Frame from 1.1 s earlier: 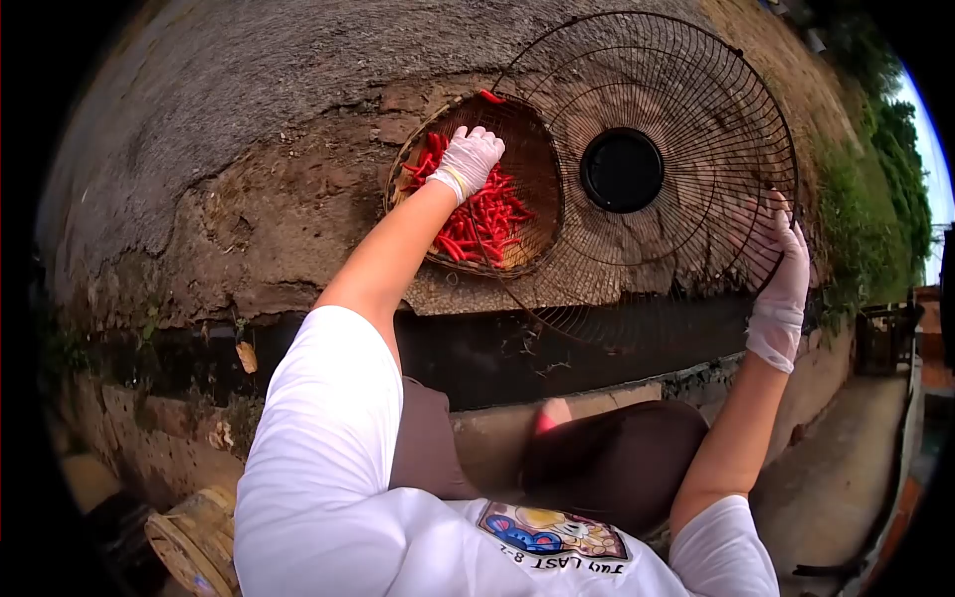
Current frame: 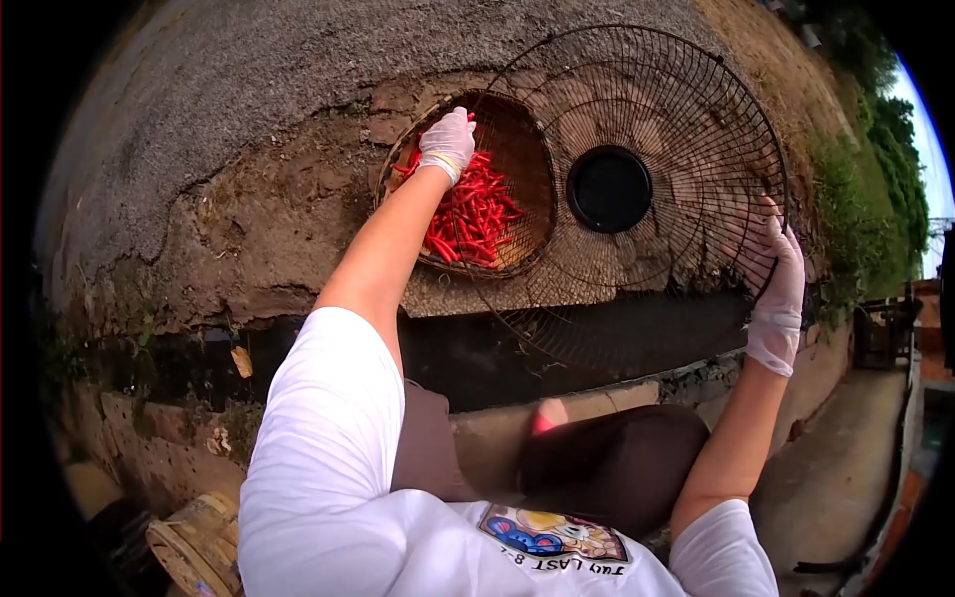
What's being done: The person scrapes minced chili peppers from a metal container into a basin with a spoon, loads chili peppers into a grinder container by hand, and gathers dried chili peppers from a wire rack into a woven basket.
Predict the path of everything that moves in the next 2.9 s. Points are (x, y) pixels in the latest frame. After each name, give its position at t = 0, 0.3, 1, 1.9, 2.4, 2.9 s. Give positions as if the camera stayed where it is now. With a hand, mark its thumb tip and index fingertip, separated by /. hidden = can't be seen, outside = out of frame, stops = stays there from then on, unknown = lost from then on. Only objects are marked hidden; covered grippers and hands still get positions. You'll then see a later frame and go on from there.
woven basket of red chili peppers: (467, 185) (467, 185) (469, 183) (430, 195) (280, 298) outside
round wire rack (fan guard): (610, 190) (647, 186) (676, 186) (670, 206) (684, 179) (601, 223)
single red chili pepper: (470, 116) (443, 125) hidden hidden hidden hidden
left hand: (474, 121)/(461, 118) (447, 130)/(439, 126) (402, 244)/(406, 240) (372, 257)/(365, 257) (225, 453)/(230, 415) outside
right hand: (777, 215)/(761, 202) (798, 221)/(783, 212) (790, 274)/(776, 261) (796, 281)/(777, 272) (802, 256)/(793, 243) (650, 167)/(646, 159)

